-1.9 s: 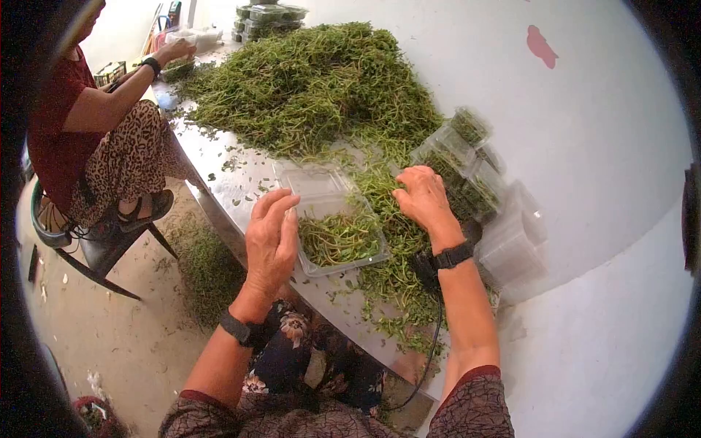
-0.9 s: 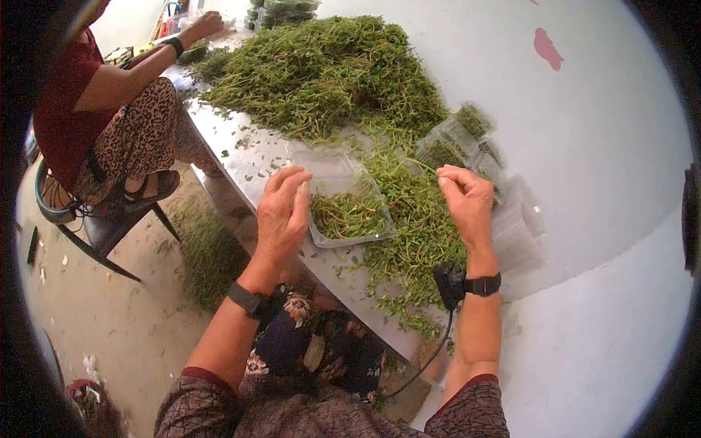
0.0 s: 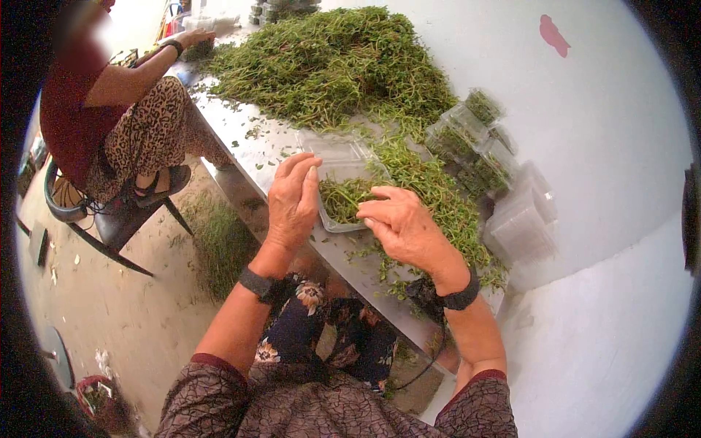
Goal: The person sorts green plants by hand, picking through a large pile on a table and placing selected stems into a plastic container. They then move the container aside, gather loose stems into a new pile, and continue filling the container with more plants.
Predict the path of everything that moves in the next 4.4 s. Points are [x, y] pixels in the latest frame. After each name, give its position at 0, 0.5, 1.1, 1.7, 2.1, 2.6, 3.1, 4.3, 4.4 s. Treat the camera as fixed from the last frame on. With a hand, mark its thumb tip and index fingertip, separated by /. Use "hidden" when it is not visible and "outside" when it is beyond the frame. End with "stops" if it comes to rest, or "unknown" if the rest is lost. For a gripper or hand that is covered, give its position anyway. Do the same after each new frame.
left hand: [310, 171]/[317, 161] [353, 217]/[353, 178] [386, 233]/[386, 203] [315, 163]/[325, 158] [294, 153]/[300, 149] [305, 154]/[307, 145] [303, 153]/[304, 149] stops
right hand: [369, 221]/[367, 213] [430, 300]/[433, 283] [423, 324]/[427, 314] [426, 323]/[428, 312] [490, 257]/[493, 242] [444, 194]/[446, 186] [435, 189]/[436, 188] [372, 170]/[367, 157] [376, 173]/[369, 159]

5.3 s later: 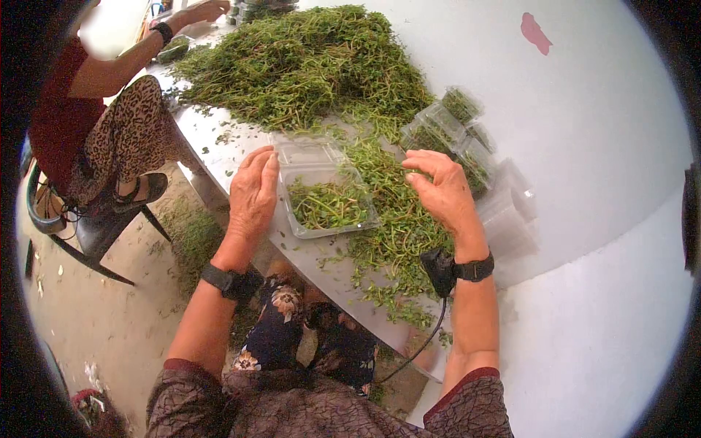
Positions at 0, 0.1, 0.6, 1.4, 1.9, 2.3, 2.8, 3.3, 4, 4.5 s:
small green sprig: hidden hidden hidden [416, 171] [352, 165] hidden hidden hidden hidden hidden
leafy green sprig: hidden hidden hidden hidden hidden hidden hidden [411, 215] [346, 171] hidden
right hand: [409, 178]/[405, 164] [414, 180]/[413, 167] [392, 184]/[387, 169] [425, 167]/[420, 165] [366, 172]/[359, 163] [407, 213]/[402, 200] [409, 215]/[409, 198] [416, 217]/[414, 214] [362, 174]/[358, 165] [380, 191]/[377, 179]

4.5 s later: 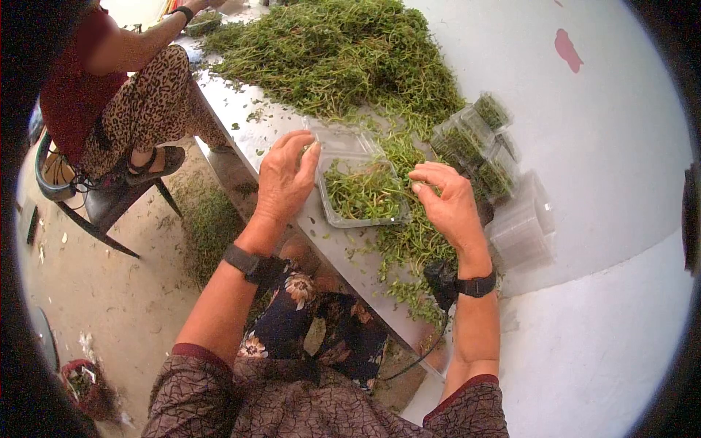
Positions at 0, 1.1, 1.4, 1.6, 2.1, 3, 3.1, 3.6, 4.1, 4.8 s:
left hand: [316, 149]/[311, 141] [314, 147]/[310, 142] [313, 149]/[310, 142] [313, 149]/[309, 143] [312, 152]/[310, 146] [311, 148]/[310, 142] [312, 149]/[309, 141] [345, 133]/[348, 122] [379, 181]/[377, 161] [383, 200]/[386, 185]
right hand: [416, 188]/[413, 175] [411, 198]/[407, 188] [415, 180]/[414, 168] [405, 178]/[403, 170] [396, 191]/[398, 193] [391, 190]/[382, 179] [398, 196]/[391, 181] [428, 321]/[434, 303] [424, 325]/[426, 316] [419, 328]/[425, 317]

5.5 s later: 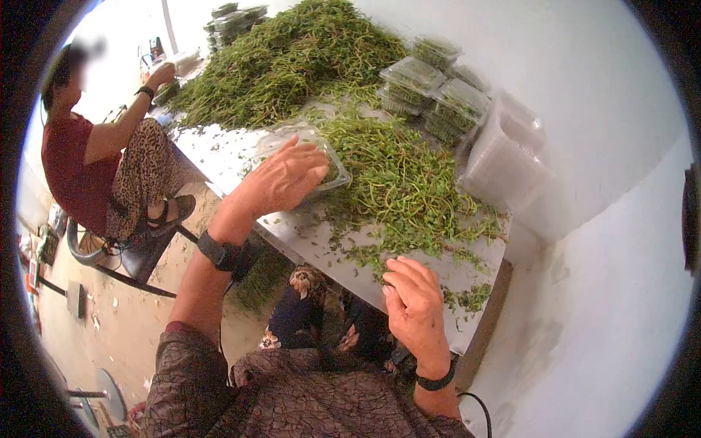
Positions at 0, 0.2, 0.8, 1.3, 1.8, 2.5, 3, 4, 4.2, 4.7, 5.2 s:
clear plastic clamshell container: [315, 162] [315, 162] [315, 162] [306, 158] [285, 159] stops
small heap of loose green stems: [399, 188] [399, 188] [399, 188] [399, 188] [399, 188] [372, 194] [390, 219] [372, 218] [361, 213] stops
short green stem: hidden hidden hidden hidden hidden hidden hidden hidden hidden [396, 183] [429, 141]
left hand: [320, 174]/[324, 166] [283, 151]/[291, 139] [248, 156]/[252, 147] [254, 151]/[258, 149] [241, 153]/[243, 154] [242, 155]/[245, 155] [241, 154]/[245, 153] [246, 153]/[251, 152] stops
right hand: [388, 289]/[389, 277] [388, 290]/[388, 277] [388, 288]/[386, 277] [418, 221]/[417, 206] [364, 107]/[370, 101] [330, 147]/[342, 126] [370, 189]/[372, 167] [382, 176]/[387, 164] [393, 188]/[392, 173] [399, 183]/[396, 179] [420, 147]/[419, 138]

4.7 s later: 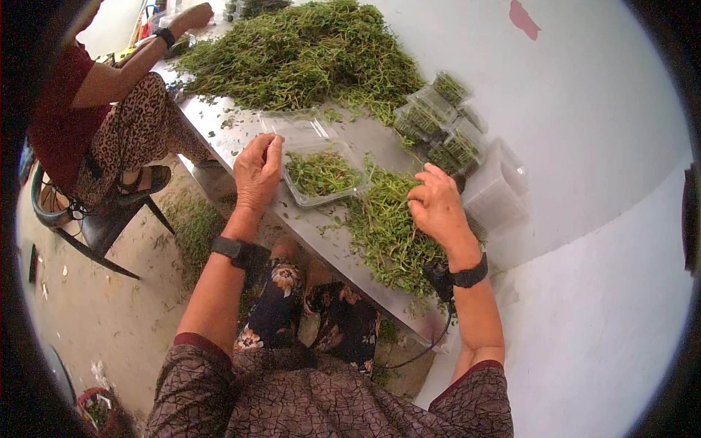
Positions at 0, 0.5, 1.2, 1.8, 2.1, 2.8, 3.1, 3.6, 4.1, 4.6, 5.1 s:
short green stem: [412, 201] [451, 173] [344, 161] hidden hidden hidden hidden hidden hidden hidden hidden
thin green stem with leaves: hidden hidden hidden hidden hidden hidden hidden hidden hidden [362, 169] [399, 160]
left hand: [275, 141]/[277, 140] [275, 142]/[278, 143] [276, 142]/[278, 143] [278, 141]/[279, 143] [277, 141]/[278, 143] [277, 141]/[279, 144] [278, 141]/[279, 143] [277, 142]/[276, 137] [266, 142]/[272, 141] [258, 141]/[267, 138] [267, 139]/[274, 138]
right hand: [414, 202]/[412, 198] [443, 177]/[443, 169] [354, 159]/[354, 153] [358, 194]/[339, 183] [345, 198]/[333, 191] [362, 149]/[355, 143] [352, 166]/[345, 154] [340, 193]/[328, 190] [382, 158]/[376, 147] [369, 169]/[361, 160] [409, 154]/[406, 152]

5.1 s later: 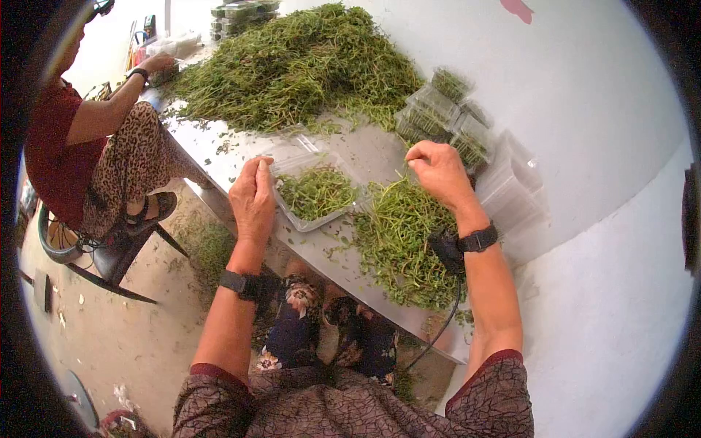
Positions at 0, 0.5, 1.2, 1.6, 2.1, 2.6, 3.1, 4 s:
thin green stem with leaves: [403, 170] [403, 137] [372, 200] hidden hidden hidden hidden hidden
left hand: [261, 163]/[269, 160] [266, 168]/[272, 164] [265, 163]/[266, 159] [266, 162]/[267, 161] [249, 163]/[256, 159] [415, 249]/[431, 244] [414, 263]/[424, 258] [328, 201]/[337, 183]
right hand: [413, 162]/[410, 160] [415, 124]/[411, 122] [389, 199]/[391, 200] [365, 292]/[370, 275] [411, 313]/[413, 309] [430, 316]/[431, 314] [427, 318]/[430, 314] [422, 319]/[425, 315]

